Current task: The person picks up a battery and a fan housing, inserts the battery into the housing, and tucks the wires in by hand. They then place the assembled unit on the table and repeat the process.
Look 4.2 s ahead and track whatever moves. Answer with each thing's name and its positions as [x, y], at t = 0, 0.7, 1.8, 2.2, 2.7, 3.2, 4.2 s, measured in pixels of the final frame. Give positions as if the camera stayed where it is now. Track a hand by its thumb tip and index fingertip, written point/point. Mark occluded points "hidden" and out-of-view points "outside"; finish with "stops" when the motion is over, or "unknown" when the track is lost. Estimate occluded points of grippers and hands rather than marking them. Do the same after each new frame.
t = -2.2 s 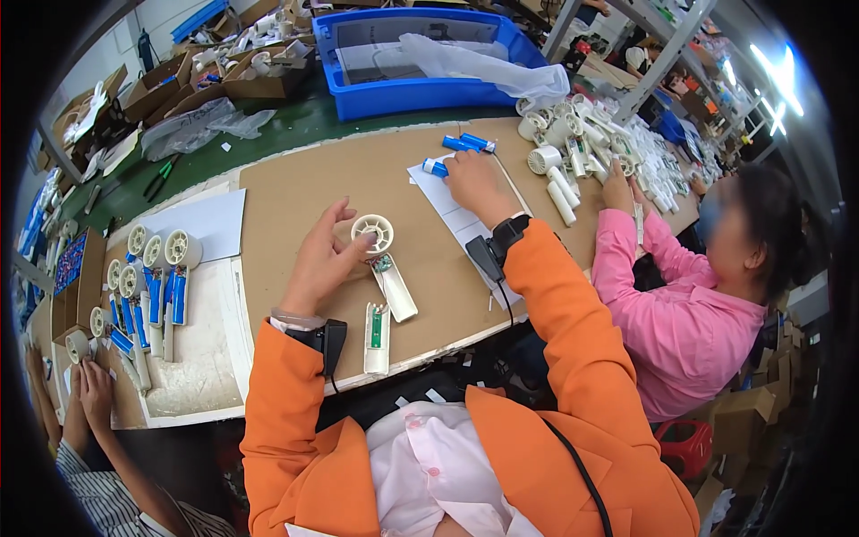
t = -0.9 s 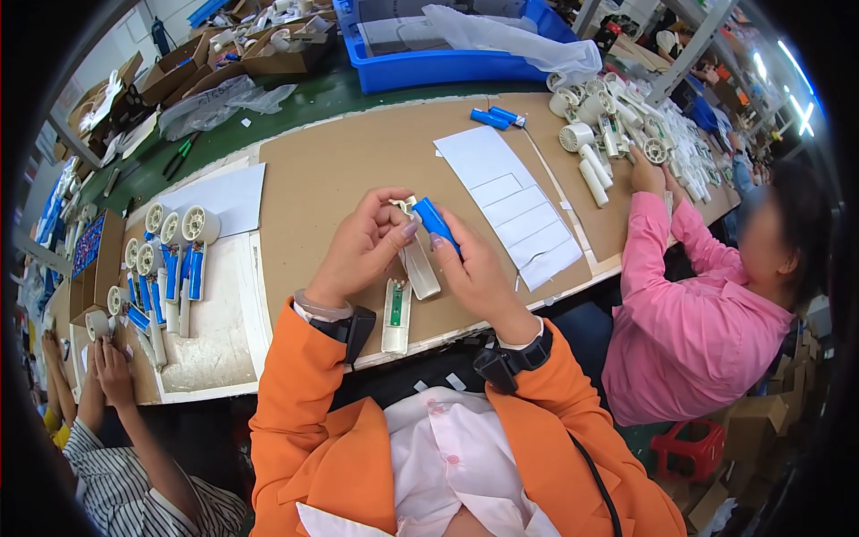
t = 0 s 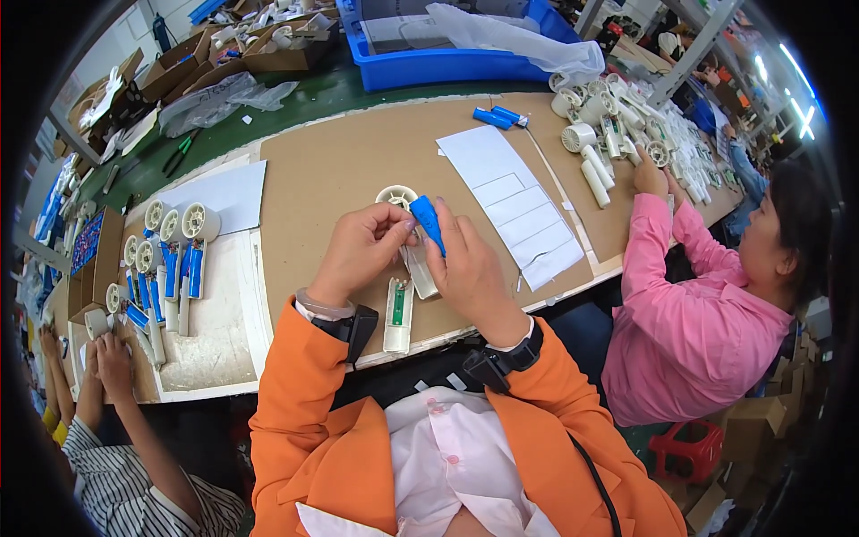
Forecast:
blue cylindrical battery: [428, 223] [432, 227] [450, 289] [443, 270] [439, 279] [445, 281] [449, 263]
left hand: [409, 225]/[413, 226] [403, 227]/[402, 229] [450, 267]/[457, 259] [442, 262]/[454, 240] [454, 273]/[451, 245] [455, 276]/[447, 260] [403, 222]/[403, 219]
right hand: [431, 243]/[439, 200] [443, 233]/[425, 218] [448, 232]/[437, 247] [471, 226]/[451, 220] [459, 234]/[447, 226] [458, 230]/[448, 223] [459, 294]/[454, 233]

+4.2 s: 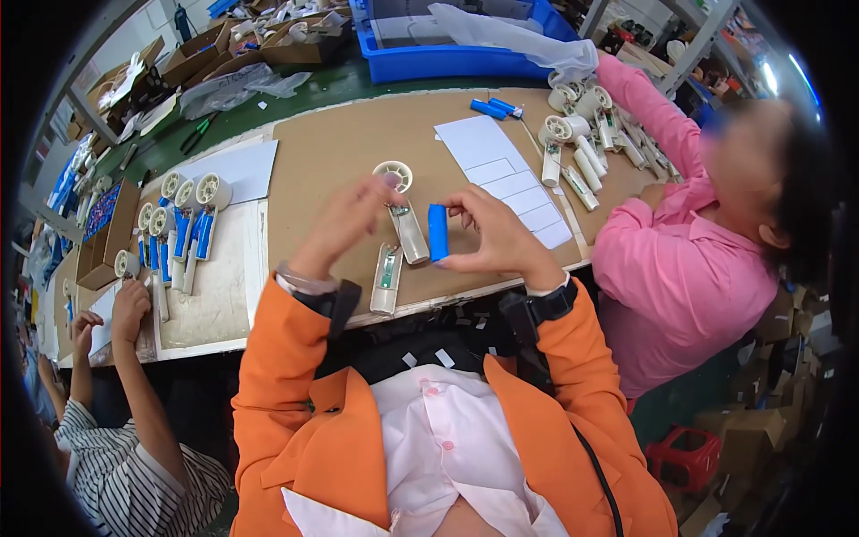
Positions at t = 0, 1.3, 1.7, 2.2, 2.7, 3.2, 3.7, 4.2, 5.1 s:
blue cylindrical battery: [438, 232] [412, 237] stops
left hand: [397, 193]/[398, 193] [399, 216]/[411, 171] [416, 228]/[412, 168] [412, 225]/[410, 167] [412, 228]/[410, 169] [416, 238]/[412, 170] stops
right hand: [446, 262]/[444, 205] [429, 265]/[418, 217] [429, 267]/[420, 215] [426, 253]/[429, 212] [448, 223]/[446, 203] [436, 213]/[436, 212] [432, 225]/[433, 223] [428, 216]/[430, 212] [430, 214]/[430, 209]

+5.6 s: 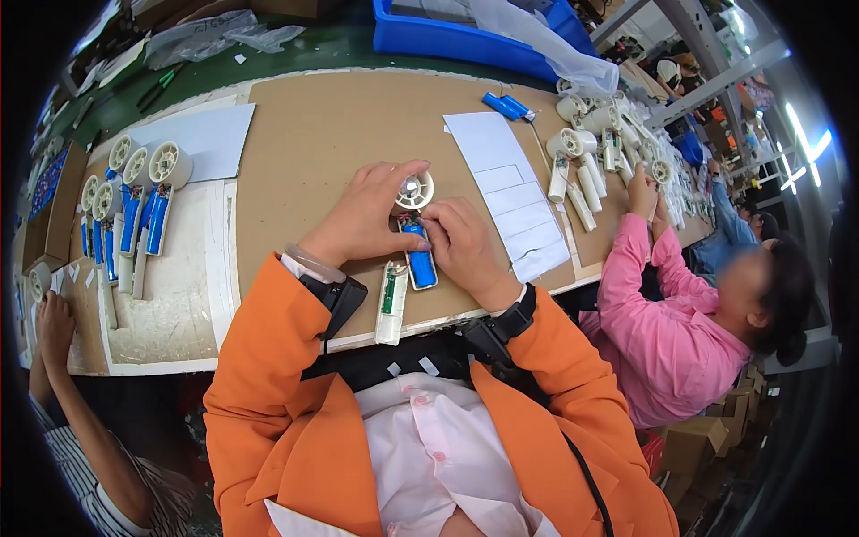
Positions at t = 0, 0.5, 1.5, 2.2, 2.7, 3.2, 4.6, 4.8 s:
blue cylindrical battery: [419, 256] [411, 256] [406, 235] [165, 223] [175, 254] stops
white fan housing: [413, 222] [409, 221] [406, 206] [164, 197] [179, 220] stops
small white paper strip: [428, 365] [428, 365] [428, 365] [428, 365] [428, 365] [439, 399] [404, 321] [404, 321]
left hand: [418, 244]/[425, 167] [402, 222]/[403, 152] [397, 242]/[375, 169] [172, 229]/[150, 191] [322, 269]/[316, 220] [365, 370]/[374, 348] [335, 344]/[335, 297] [328, 345]/[328, 298]
right hand: [431, 219]/[432, 214] [420, 223]/[418, 215] [426, 190]/[426, 182] [420, 211]/[413, 189] [499, 361]/[472, 342] [441, 399]/[428, 392] [348, 355]/[323, 357] [353, 330]/[332, 324]

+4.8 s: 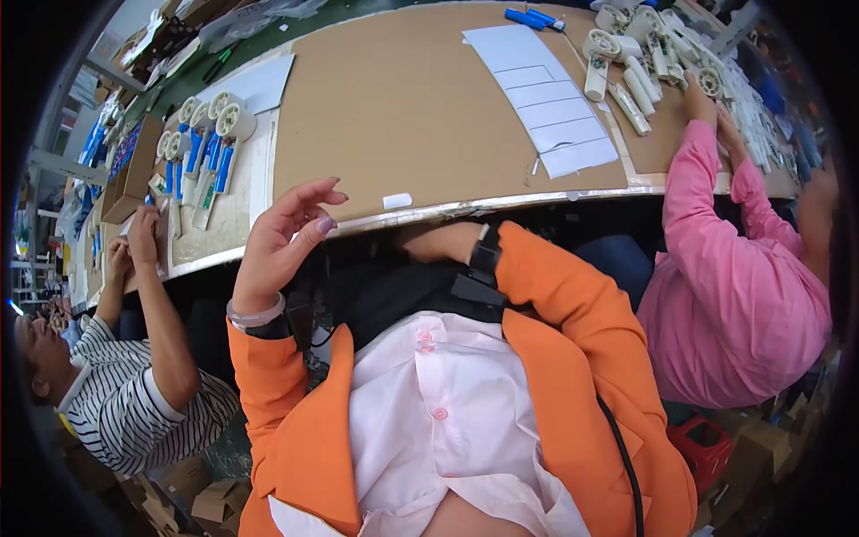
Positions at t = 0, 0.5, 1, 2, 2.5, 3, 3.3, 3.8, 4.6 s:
left hand: [328, 222]/[334, 181] [428, 103]/[450, 71] [437, 70]/[441, 45] [468, 136]/[470, 114] [477, 147]/[485, 125] [473, 142]/[485, 135] [479, 144]/[481, 136] [480, 144]/[480, 139] [486, 137]/[495, 114]
right hand: [403, 248]/[383, 242] [559, 222]/[550, 205] [492, 29]/outside [419, 93]/[440, 9] [415, 103]/[422, 25] [419, 108]/[411, 44] [425, 118]/[413, 98] [421, 115]/[410, 89] [432, 101]/[429, 42]

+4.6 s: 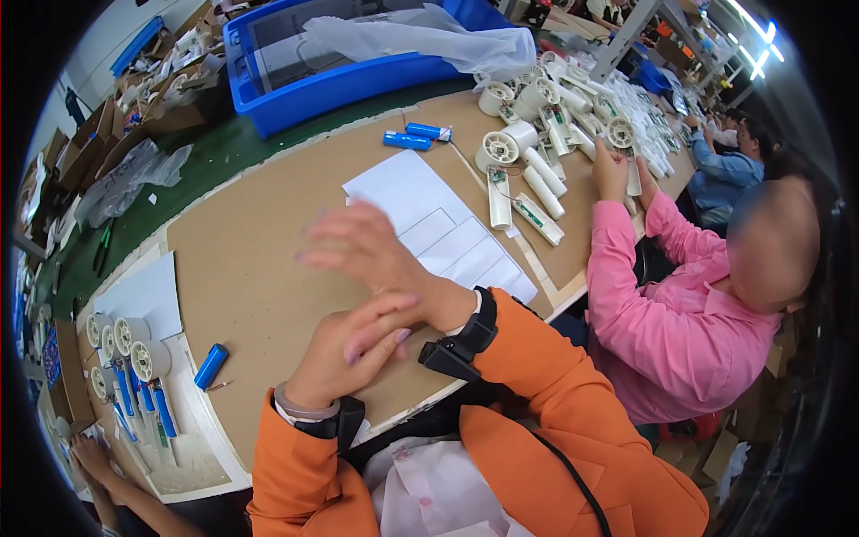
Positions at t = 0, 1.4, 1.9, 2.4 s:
left hand: [408, 345]/[408, 312] [391, 352]/[385, 329] [389, 337]/[395, 323] [384, 347]/[389, 343]
right hand: [341, 329]/[314, 254] [326, 365]/[307, 323] [337, 372]/[307, 326] [327, 364]/[303, 311]

